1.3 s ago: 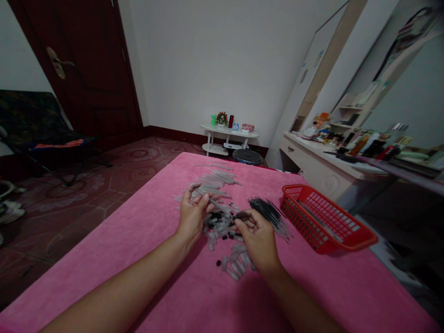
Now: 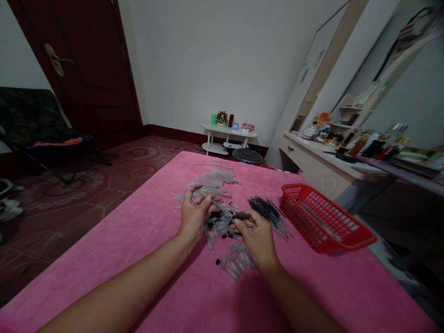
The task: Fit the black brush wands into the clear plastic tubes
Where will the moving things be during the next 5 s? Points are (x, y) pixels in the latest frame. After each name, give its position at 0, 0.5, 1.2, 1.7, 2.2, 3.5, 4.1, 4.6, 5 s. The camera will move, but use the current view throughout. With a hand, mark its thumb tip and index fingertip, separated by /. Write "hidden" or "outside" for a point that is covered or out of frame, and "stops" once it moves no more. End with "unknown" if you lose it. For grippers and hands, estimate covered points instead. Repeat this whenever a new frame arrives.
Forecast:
clear plastic tube: (221, 208) (222, 209) (201, 191) (205, 193) (219, 195) (230, 195) (233, 197) stops
left hand: (213, 195)/(202, 187) (215, 198)/(204, 192) (208, 191)/(201, 178) (210, 197)/(212, 184) (208, 203)/(218, 193) (225, 199)/(233, 194) (225, 202)/(234, 197) stops
right hand: (234, 218)/(236, 218) (238, 215)/(237, 222) (239, 222)/(236, 220) (226, 238)/(223, 235) (236, 203)/(237, 202) (241, 196)/(239, 193) (239, 200)/(235, 197) (238, 197)/(238, 207) (236, 200)/(234, 205)

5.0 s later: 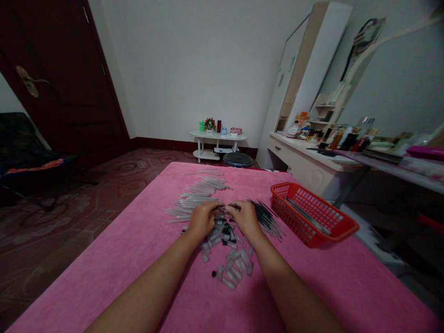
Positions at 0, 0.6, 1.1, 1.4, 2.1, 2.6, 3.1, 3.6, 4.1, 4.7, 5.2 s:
clear plastic tube: (223, 206) (225, 208) (222, 209) (224, 208) (225, 206) (224, 206) (224, 206) (224, 206) (204, 195) (195, 196) (204, 197)
left hand: (215, 212)/(225, 205) (214, 214)/(228, 209) (213, 213)/(226, 206) (216, 212)/(228, 206) (215, 212)/(227, 206) (214, 211)/(226, 205) (215, 212)/(227, 205) (216, 212)/(228, 206) (207, 197)/(211, 191) (196, 190)/(190, 186) (198, 192)/(193, 191)
right hand: (227, 207)/(226, 212) (229, 210)/(232, 219) (229, 212)/(226, 212) (229, 208)/(230, 217) (229, 204)/(230, 215) (228, 206)/(229, 214) (227, 206)/(231, 215) (227, 205)/(232, 217) (241, 238)/(239, 233) (228, 211)/(226, 205) (226, 209)/(225, 204)

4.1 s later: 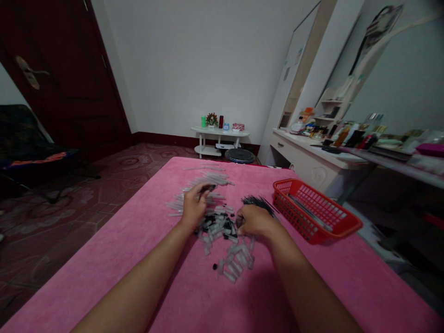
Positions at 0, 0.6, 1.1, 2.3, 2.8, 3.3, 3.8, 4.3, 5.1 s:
clear plastic tube: (206, 190) (197, 190) (206, 191) (218, 194) (220, 194) (220, 197) (220, 198) (237, 187) (301, 191)
left hand: (209, 191)/(213, 185) (198, 185)/(192, 180) (200, 187)/(194, 186) (204, 188)/(199, 188) (204, 184)/(205, 200) (203, 188)/(200, 202) (202, 187)/(199, 203) (208, 185)/(211, 188) (201, 200)/(205, 198)
right hand: (242, 233)/(240, 228) (230, 206)/(228, 200) (228, 204)/(226, 199) (230, 195)/(234, 193) (234, 193)/(237, 192) (232, 196)/(236, 198) (233, 197)/(238, 199) (250, 191)/(250, 189) (306, 190)/(309, 192)

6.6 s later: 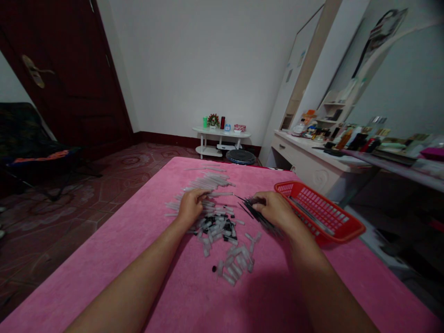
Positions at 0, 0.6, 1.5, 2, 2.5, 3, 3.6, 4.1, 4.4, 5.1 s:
clear plastic tube: (217, 194) (223, 203) (203, 183) (214, 193) (222, 198) (223, 199) stops
left hand: (204, 197)/(212, 192) (215, 206)/(225, 201) (202, 188)/(206, 184) (211, 198)/(216, 192) (214, 202)/(221, 196) (214, 204)/(222, 197) stops
right hand: (256, 205)/(252, 204) (250, 204)/(244, 203) (233, 217)/(230, 217) (239, 199)/(234, 198) (236, 199)/(236, 196) (236, 201)/(234, 197) (236, 198)/(237, 209) (234, 201)/(235, 207) (234, 201)/(235, 206) (233, 200)/(236, 212)

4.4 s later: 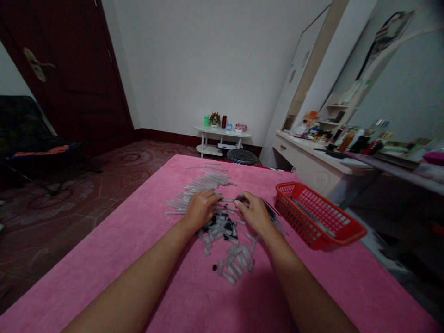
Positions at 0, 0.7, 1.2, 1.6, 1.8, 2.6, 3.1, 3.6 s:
clear plastic tube: (225, 200) (225, 201) (226, 203) (204, 178) (201, 178) (204, 189) (210, 194) (219, 201)
left hand: (214, 204)/(224, 199) (214, 205)/(224, 200) (214, 206)/(224, 201) (210, 188)/(205, 172) (212, 186)/(197, 169) (208, 185)/(195, 178) (212, 188)/(199, 184) (208, 187)/(204, 190)
right hand: (235, 201)/(236, 206) (235, 200)/(237, 211) (235, 202)/(237, 213) (241, 223)/(237, 217) (244, 223)/(238, 219) (231, 207)/(228, 204) (234, 204)/(229, 202) (234, 205)/(230, 206)

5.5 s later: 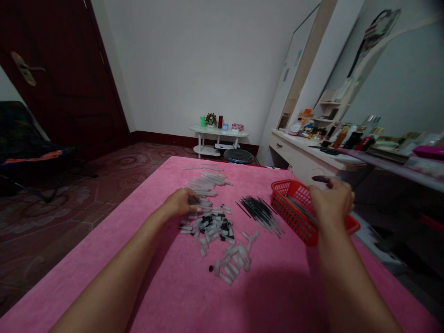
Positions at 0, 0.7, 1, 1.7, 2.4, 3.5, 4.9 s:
clear plastic tube: (198, 205) (215, 210) (216, 209) (208, 203) (208, 203) (208, 184) (217, 197)
thin black wand: hidden hidden hidden (242, 208) (229, 205) (214, 179) (221, 198)
small black cap: (211, 268) (211, 268) (211, 268) (211, 268) (211, 268) (211, 268) (233, 197)
left hand: (200, 208)/(200, 202) (201, 212)/(203, 211) (199, 217)/(203, 212) (205, 204)/(210, 202) (206, 205)/(213, 202) (206, 190)/(209, 188) (222, 201)/(223, 201)
right hand: (312, 185)/(314, 179) (233, 212)/(230, 210) (234, 212)/(234, 209) (248, 213)/(249, 211) (242, 207)/(239, 206) (233, 191)/(231, 188) (234, 197)/(234, 194)

